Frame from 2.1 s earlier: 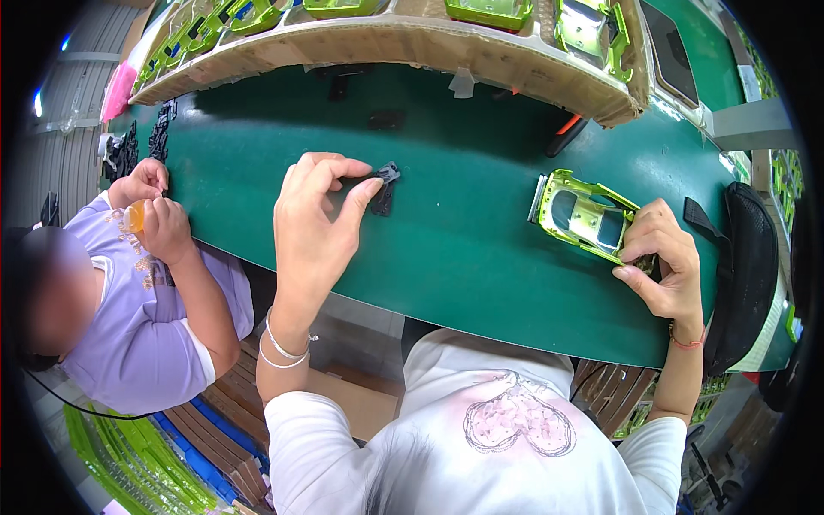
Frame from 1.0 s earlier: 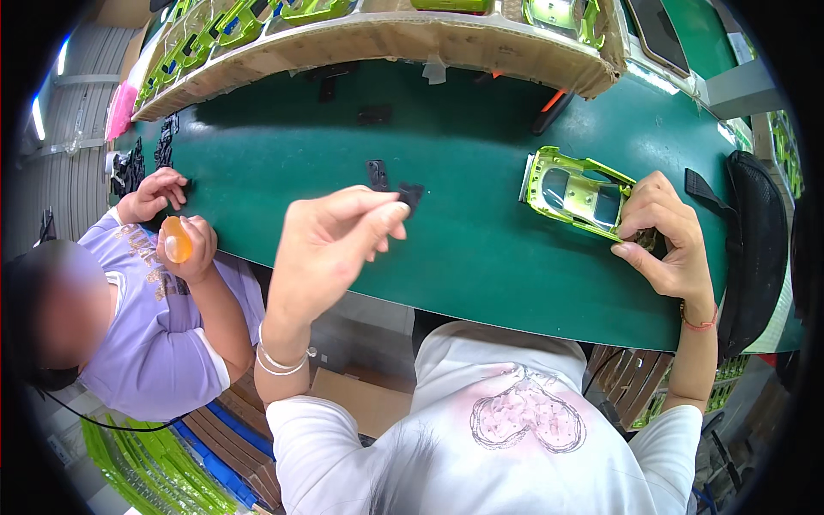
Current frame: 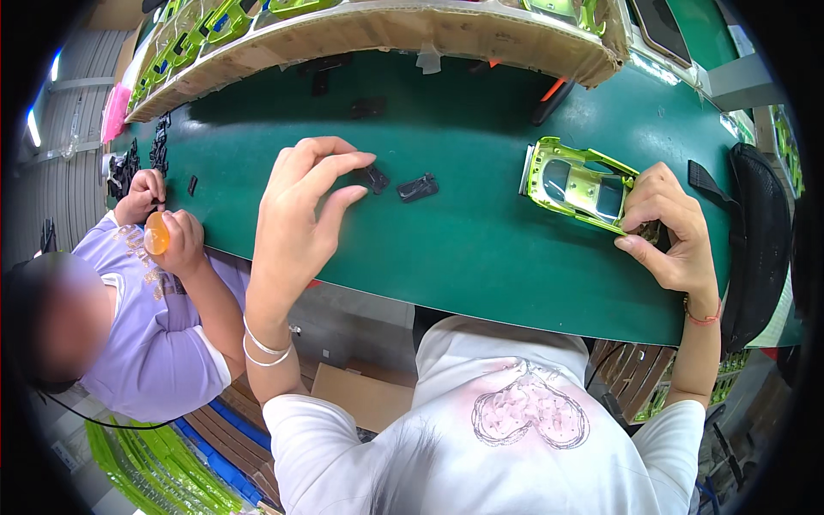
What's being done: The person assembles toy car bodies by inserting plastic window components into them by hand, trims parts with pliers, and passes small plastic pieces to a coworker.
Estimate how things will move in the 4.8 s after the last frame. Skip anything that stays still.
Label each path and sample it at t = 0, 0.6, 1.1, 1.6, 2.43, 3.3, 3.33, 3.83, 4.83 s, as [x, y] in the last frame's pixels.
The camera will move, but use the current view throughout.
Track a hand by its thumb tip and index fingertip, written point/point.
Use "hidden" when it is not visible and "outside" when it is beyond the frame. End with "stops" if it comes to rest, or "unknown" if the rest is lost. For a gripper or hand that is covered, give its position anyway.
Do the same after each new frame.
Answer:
lime green toy car body: [590, 187] [589, 189] [590, 189] [588, 190] [583, 198] [571, 198] [571, 198] [566, 200] [568, 207]
small black plastic window piece: [375, 179] [385, 190] [392, 184] [378, 167] [378, 167] [581, 219] [582, 219] [583, 219] [589, 234]
left hand: [353, 184]/[355, 165] [378, 209]/[369, 190] [388, 198]/[381, 176] [358, 225]/[384, 214] [352, 183]/[345, 163] [538, 224]/[566, 212] [541, 225]/[569, 213] [535, 243]/[569, 213] [541, 264]/[572, 230]
right hand: [620, 246]/[632, 231] [621, 245]/[632, 233] [621, 245]/[633, 233] [620, 247]/[633, 233] [619, 249]/[630, 236] [607, 251]/[620, 243] [607, 254]/[620, 245] [608, 261]/[609, 240] [606, 274]/[609, 245]

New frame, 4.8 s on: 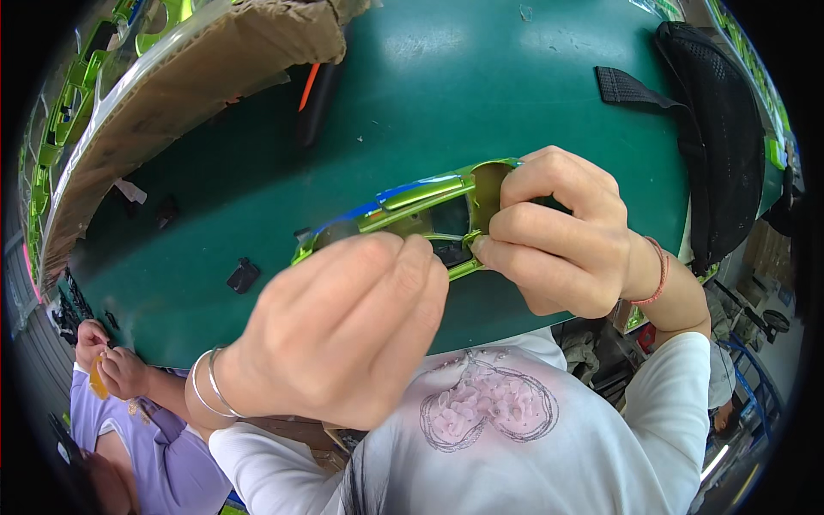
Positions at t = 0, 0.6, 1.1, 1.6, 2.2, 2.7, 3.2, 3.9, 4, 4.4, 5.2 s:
lime green toy car body: [415, 216] [422, 198] [421, 184] [425, 173] [425, 189] [420, 192] [393, 284] [444, 228] [445, 231] [450, 242] [436, 243]
small black plastic window piece: [449, 252] [450, 238] [438, 223] hidden hidden hidden hidden hidden hidden hidden hidden
left hand: [400, 310]/[419, 262] [416, 268]/[426, 239] [417, 243]/[405, 218] [400, 246]/[424, 220] [421, 276]/[426, 244] [421, 244]/[430, 231] [257, 309]/[359, 153] [398, 277]/[452, 215] [410, 276]/[457, 209] [456, 298]/[477, 211] [444, 288]/[448, 217]
right hand: [506, 270]/[493, 241] [505, 272]/[481, 230] [495, 241]/[482, 215] [488, 215]/[467, 201] [479, 236]/[465, 232] [468, 239]/[468, 226] [478, 210]/[427, 253] [517, 251]/[497, 248] [517, 249]/[497, 248] [509, 242]/[494, 254] [492, 266]/[474, 250]

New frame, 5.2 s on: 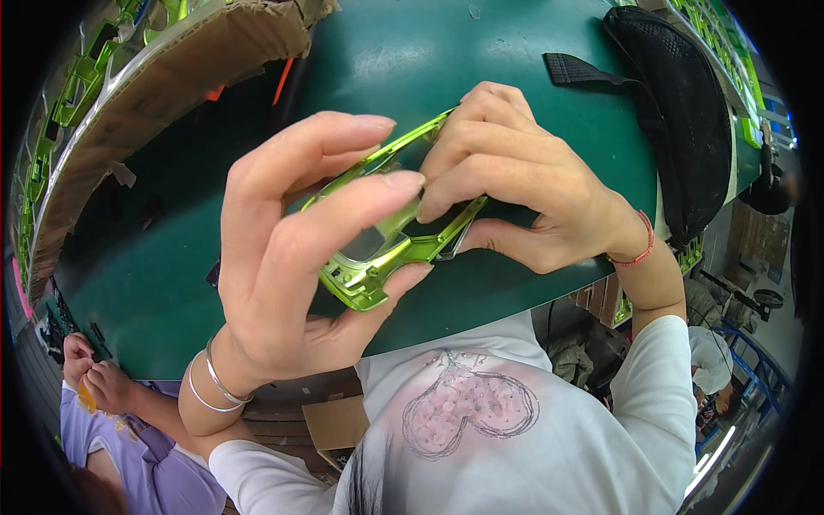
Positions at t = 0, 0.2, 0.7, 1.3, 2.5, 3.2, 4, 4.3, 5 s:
lime green toy car body: [402, 216] [399, 206] [386, 201] [396, 187] [398, 168] [394, 147] [377, 145] [366, 141] [391, 132]
left hand: [413, 263]/[404, 172] [409, 258]/[389, 161] [401, 252]/[384, 171] [395, 252]/[379, 190] [397, 235]/[375, 191] [385, 217]/[358, 194] [349, 223]/[327, 198] [355, 231]/[339, 192] [382, 197]/[381, 179]
right hand: [460, 243]/[439, 222] [462, 240]/[436, 206] [456, 247]/[438, 211] [443, 236]/[427, 221] [415, 250]/[437, 205] [406, 208]/[405, 164] [398, 233]/[390, 180] [402, 225]/[402, 181] [394, 186]/[407, 174]

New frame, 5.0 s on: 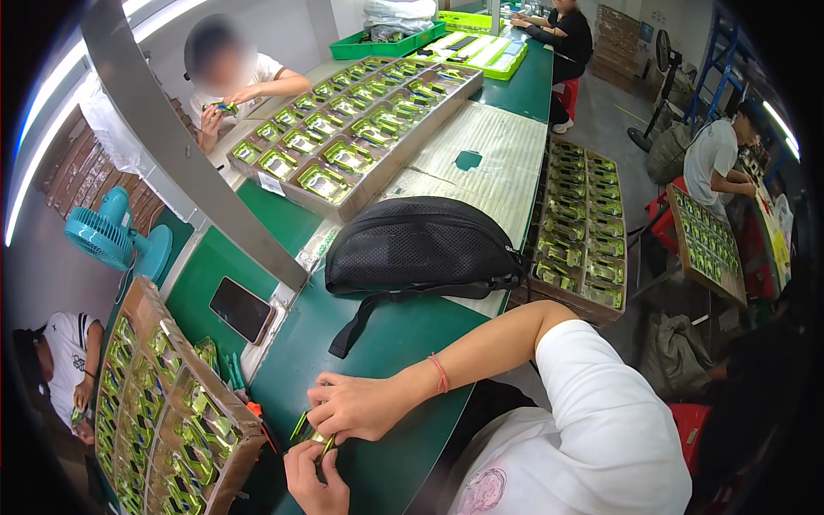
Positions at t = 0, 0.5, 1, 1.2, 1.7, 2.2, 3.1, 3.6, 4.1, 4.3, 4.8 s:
left hand: [331, 455]/[324, 450] [326, 454]/[320, 450] [325, 452]/[317, 448] [326, 451]/[319, 447] [322, 456]/[297, 439] [330, 461]/[322, 467] [327, 465]/[314, 470] [331, 463]/[321, 468] [332, 462]/[320, 466] [337, 461]/[326, 465] [338, 461]/[331, 463]
right hand: [342, 445]/[340, 439] [338, 439]/[338, 435] [336, 437]/[335, 431] [344, 440]/[338, 434] [340, 440]/[332, 429] [360, 422]/[353, 430] [354, 451]/[285, 400] [346, 438]/[305, 419] [356, 431]/[336, 435] [361, 433]/[342, 438] [364, 448]/[347, 437]

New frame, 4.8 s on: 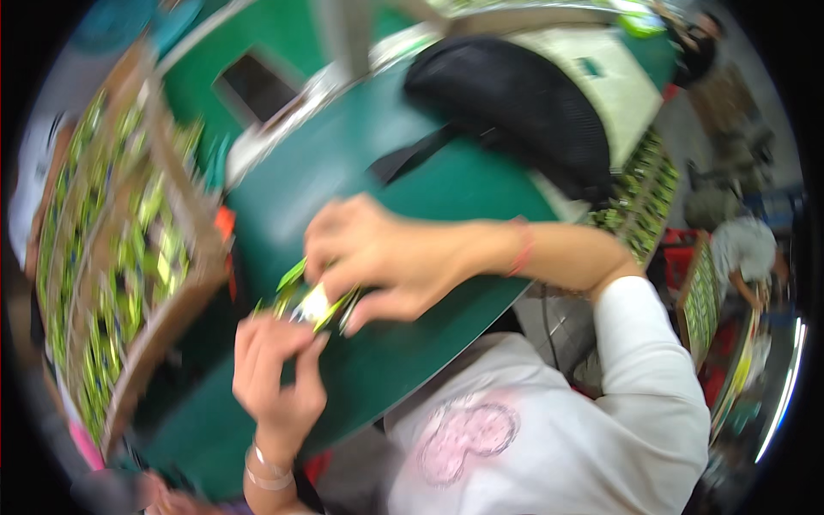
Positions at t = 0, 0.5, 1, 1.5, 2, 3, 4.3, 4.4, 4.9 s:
lime green toy car body: [313, 296] [304, 296] [295, 295] [306, 301] [305, 311] [308, 311] [302, 296] [299, 297] [294, 288]
left hand: [310, 338]/[303, 340] [317, 343]/[308, 343] [304, 341]/[295, 339] [323, 341]/[309, 330] [318, 347]/[305, 334] [331, 347]/[313, 338] [325, 340]/[310, 340] [315, 340]/[303, 340] [295, 336]/[272, 316]
right hand: [352, 329]/[335, 308] [327, 336]/[329, 316] [337, 330]/[335, 313] [339, 336]/[333, 314] [340, 323]/[334, 322] [346, 336]/[338, 326] [331, 331]/[331, 302] [327, 336]/[326, 308] [322, 325]/[320, 296]

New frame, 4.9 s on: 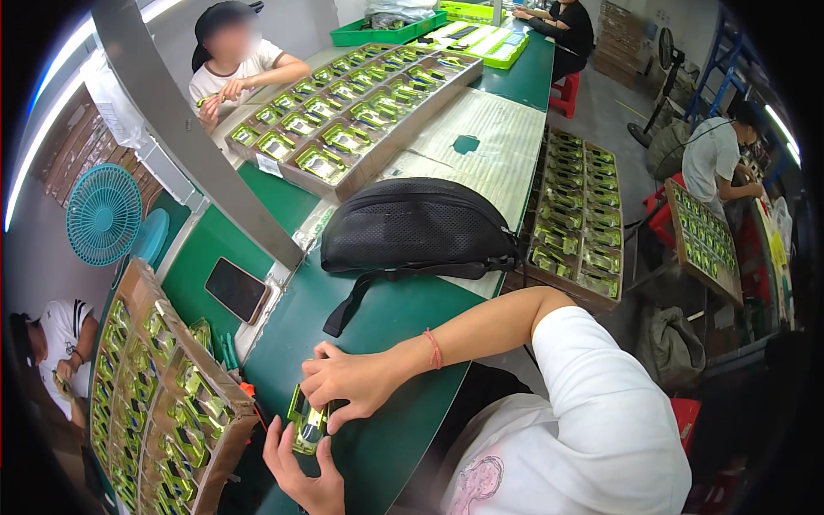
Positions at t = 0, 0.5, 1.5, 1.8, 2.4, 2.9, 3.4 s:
lime green toy car body: [310, 412] [313, 414] [315, 403] [301, 429] [115, 282] hidden hidden
left hand: [321, 445]/[297, 432] [328, 445]/[291, 425] [336, 438]/[310, 431] [327, 464]/[306, 462] [124, 286]/[111, 297] [163, 347]/[158, 335] outside
right hand: [339, 434]/[333, 414] [345, 438]/[334, 418] [349, 398]/[335, 399] [333, 403]/[305, 395] [353, 423]/[342, 424] [355, 416]/[341, 420] [351, 421]/[339, 426]

